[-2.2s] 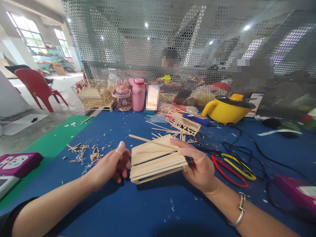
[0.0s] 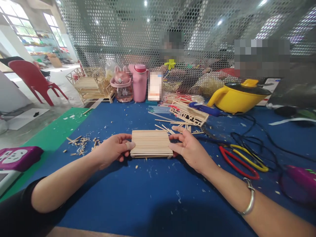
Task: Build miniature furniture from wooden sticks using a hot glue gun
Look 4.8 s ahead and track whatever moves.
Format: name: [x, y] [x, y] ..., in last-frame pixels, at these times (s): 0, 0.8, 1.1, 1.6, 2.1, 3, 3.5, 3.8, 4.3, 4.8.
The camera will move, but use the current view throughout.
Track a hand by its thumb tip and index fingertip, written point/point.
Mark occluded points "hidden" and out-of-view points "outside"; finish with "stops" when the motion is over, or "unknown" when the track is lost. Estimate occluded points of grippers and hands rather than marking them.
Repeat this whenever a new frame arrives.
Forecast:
miniature slatted wooden table: [151, 144] [151, 143] [151, 144] [156, 143] [156, 138] [156, 138] [157, 137] [156, 152] [156, 160] [157, 158]
left hand: [139, 144]/[137, 140] [143, 143]/[136, 133] [135, 145]/[130, 130] [136, 154]/[138, 132] [140, 148]/[138, 130] [142, 142]/[139, 131] [141, 142]/[138, 129] [138, 138]/[136, 131] [140, 139]/[139, 145] [135, 132]/[139, 142]
right hand: [169, 143]/[172, 129] [161, 143]/[166, 127] [170, 136]/[169, 129] [175, 135]/[171, 130] [175, 137]/[171, 129] [172, 142]/[169, 130] [176, 137]/[170, 130] [174, 141]/[174, 144] [168, 150]/[167, 145] [169, 147]/[168, 144]

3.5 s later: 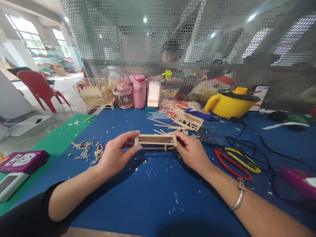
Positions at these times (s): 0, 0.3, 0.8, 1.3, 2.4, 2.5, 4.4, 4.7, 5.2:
miniature slatted wooden table: [156, 141] [154, 154] [154, 162] [155, 160] [148, 144] [148, 144] [151, 141] [152, 147] [153, 151]
blue hot glue gun: [200, 115] [200, 115] [200, 115] [200, 115] [200, 115] [200, 115] [223, 124] [212, 163] [202, 166]
left hand: [140, 145]/[138, 133] [138, 141]/[136, 135] [140, 143]/[139, 149] [135, 136]/[139, 146] [129, 156]/[132, 147] [127, 151]/[130, 144] [132, 135]/[134, 134] [138, 138]/[139, 138] [145, 143]/[142, 139]
right hand: [172, 140]/[167, 135] [170, 144]/[171, 147] [166, 152]/[165, 148] [166, 150]/[166, 147] [170, 147]/[161, 149] [173, 147]/[164, 145] [213, 134]/[216, 147] [212, 176]/[204, 157] [203, 177]/[197, 160]

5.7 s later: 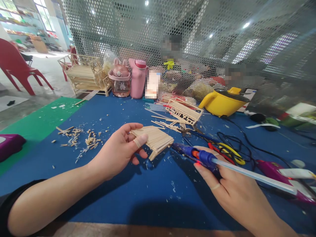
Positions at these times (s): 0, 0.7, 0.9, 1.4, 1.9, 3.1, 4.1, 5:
miniature slatted wooden table: [155, 140] [152, 133] [148, 133] [148, 133] [148, 133] [147, 125] [160, 157] [158, 140]
blue hot glue gun: [196, 155] [213, 152] [194, 145] [174, 143] [174, 144] [209, 116] [183, 151] [205, 138]
left hand: [149, 133]/[144, 128] [134, 126]/[136, 122] [129, 129]/[132, 125] [130, 131]/[133, 126] [128, 131]/[131, 125] [135, 123]/[137, 126] [144, 138]/[143, 151] [141, 131]/[142, 141]
right hand: [199, 164]/[195, 148] [211, 163]/[204, 165] [195, 153]/[186, 162] [177, 150]/[176, 162] [176, 153]/[178, 167] [199, 125]/[192, 137] [189, 152]/[179, 138] unknown

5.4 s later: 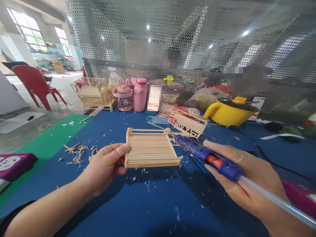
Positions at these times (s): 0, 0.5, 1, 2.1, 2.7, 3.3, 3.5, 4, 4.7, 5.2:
miniature slatted wooden table: [152, 149] [152, 152] [152, 151] [152, 151] [151, 153] [151, 150] [154, 151] [155, 157] stops
blue hot glue gun: [208, 157] [204, 154] [204, 154] [236, 141] [196, 116] [199, 121] stops
left hand: [134, 146]/[137, 149] [135, 148]/[138, 151] [135, 147]/[138, 151] [134, 147]/[138, 150] [137, 147]/[139, 153] [136, 145]/[141, 147] [135, 149]/[139, 147] [132, 154]/[140, 152] [140, 169]/[144, 168] [136, 155]/[137, 145]
right hand: [213, 160]/[205, 146] [206, 159]/[201, 144] [206, 159]/[200, 144] [225, 145]/[226, 132] [199, 120]/[198, 117] [185, 144]/[178, 133] [173, 157]/[163, 148] [176, 152]/[165, 151] [173, 164]/[172, 162] [176, 160]/[171, 153]

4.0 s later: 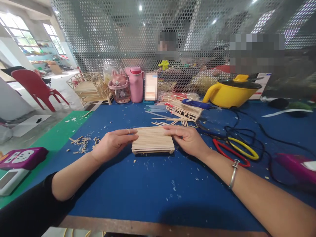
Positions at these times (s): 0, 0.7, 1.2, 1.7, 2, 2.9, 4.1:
left hand: [131, 139]/[139, 138] [138, 152]/[143, 151] [133, 139]/[135, 131] [136, 137]/[133, 130] [136, 136]/[133, 131] [138, 145]/[137, 144] [153, 153]/[158, 125]
right hand: [173, 134]/[162, 134] [170, 145]/[169, 144] [172, 141]/[168, 136] [173, 138]/[171, 130] [171, 137]/[170, 132] [174, 137]/[173, 140] [186, 128]/[182, 129]

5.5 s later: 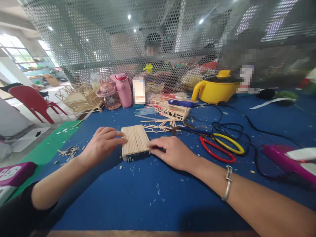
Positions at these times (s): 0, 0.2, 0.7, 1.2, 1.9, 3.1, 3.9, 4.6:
thin wooden stick: hidden hidden hidden hidden hidden hidden [152, 147] [140, 170]
left hand: [121, 141]/[128, 142] [117, 141]/[126, 142] [133, 159]/[139, 157] [100, 154]/[107, 154] [110, 140]/[114, 132] [114, 143]/[117, 134] [113, 144]/[115, 144] [115, 156]/[113, 153]
right hand: [152, 148]/[144, 147] [149, 153]/[142, 152] [149, 153]/[142, 151] [149, 152]/[144, 151] [153, 120]/[152, 118] [149, 117]/[149, 115] [160, 149]/[153, 147] [161, 162]/[153, 165]

